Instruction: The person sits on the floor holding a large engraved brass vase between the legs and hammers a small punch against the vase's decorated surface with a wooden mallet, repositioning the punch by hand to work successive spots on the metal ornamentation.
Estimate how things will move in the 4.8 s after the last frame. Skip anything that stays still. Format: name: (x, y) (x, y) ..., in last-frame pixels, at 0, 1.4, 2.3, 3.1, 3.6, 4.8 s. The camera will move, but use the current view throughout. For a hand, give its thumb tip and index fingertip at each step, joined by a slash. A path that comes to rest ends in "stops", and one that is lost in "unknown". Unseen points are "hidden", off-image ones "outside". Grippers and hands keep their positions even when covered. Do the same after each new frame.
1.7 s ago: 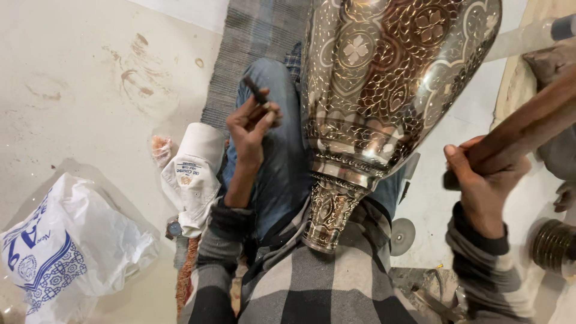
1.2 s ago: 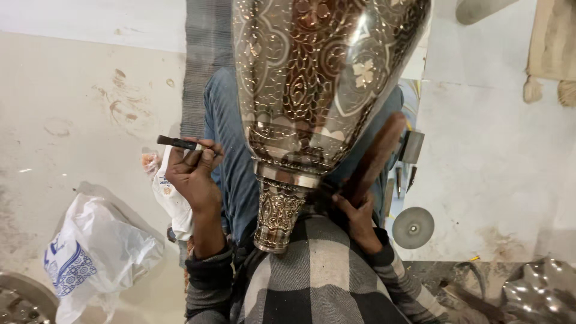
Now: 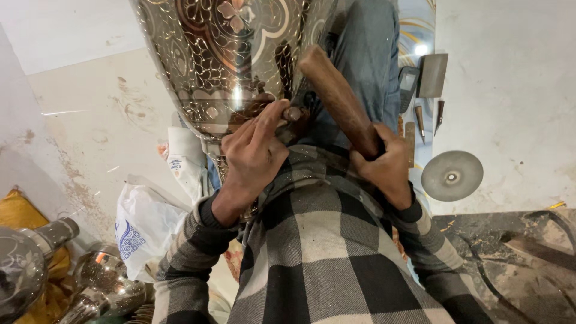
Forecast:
wooden mallet stick: (342, 103) (306, 84) (286, 104) (321, 75) (297, 64) (274, 102)
small metal punch: (292, 115) hidden hidden (250, 115) (255, 116) hidden
left hand: (266, 130)/(276, 100) (263, 138)/(266, 124) (264, 137)/(268, 111) (244, 122)/(243, 94) (245, 128)/(250, 102) (252, 138)/(253, 122)
right hand: (356, 149)/(363, 132) (361, 123)/(383, 115) (370, 125)/(371, 111) (345, 132)/(361, 117) (334, 124)/(350, 106) (332, 117)/(343, 93)

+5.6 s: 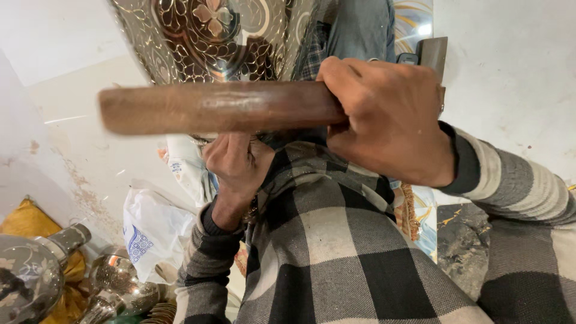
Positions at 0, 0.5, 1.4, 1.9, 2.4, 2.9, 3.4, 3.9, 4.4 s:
wooden mallet stick: (256, 106) (258, 103) (281, 88) (306, 68) (304, 92) (296, 85) (283, 87) (274, 79) (261, 77)
left hand: (250, 136)/(251, 114) (251, 140)/(252, 118) (249, 131)/(245, 97) (258, 120)/(264, 88) (251, 119)/(250, 90) (252, 119)/(251, 88) (249, 121)/(245, 94) stops
right hand: (337, 107)/(333, 89) (341, 112)/(338, 91) (350, 115)/(356, 92) (354, 116)/(366, 102) (377, 112)/(387, 100) (363, 100)/(371, 87) (340, 99)/(354, 81) (336, 95)/(350, 76) (343, 96)/(346, 81)

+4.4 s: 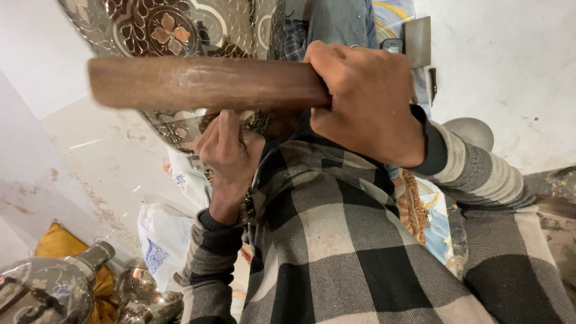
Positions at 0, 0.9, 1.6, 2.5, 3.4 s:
wooden mallet stick: (239, 85) (259, 48) (380, 61) (175, 107) (231, 121)
small metal punch: hidden (246, 116) (196, 119) hidden hidden
left hand: (240, 128)/(234, 101) (235, 133)/(233, 103) (224, 121)/(204, 107) (247, 145)/(240, 138) (240, 142)/(235, 118)
right hand: (323, 92)/(321, 77) (306, 109)/(313, 94) (337, 101)/(351, 84) (290, 119)/(291, 105) (321, 122)/(308, 98)

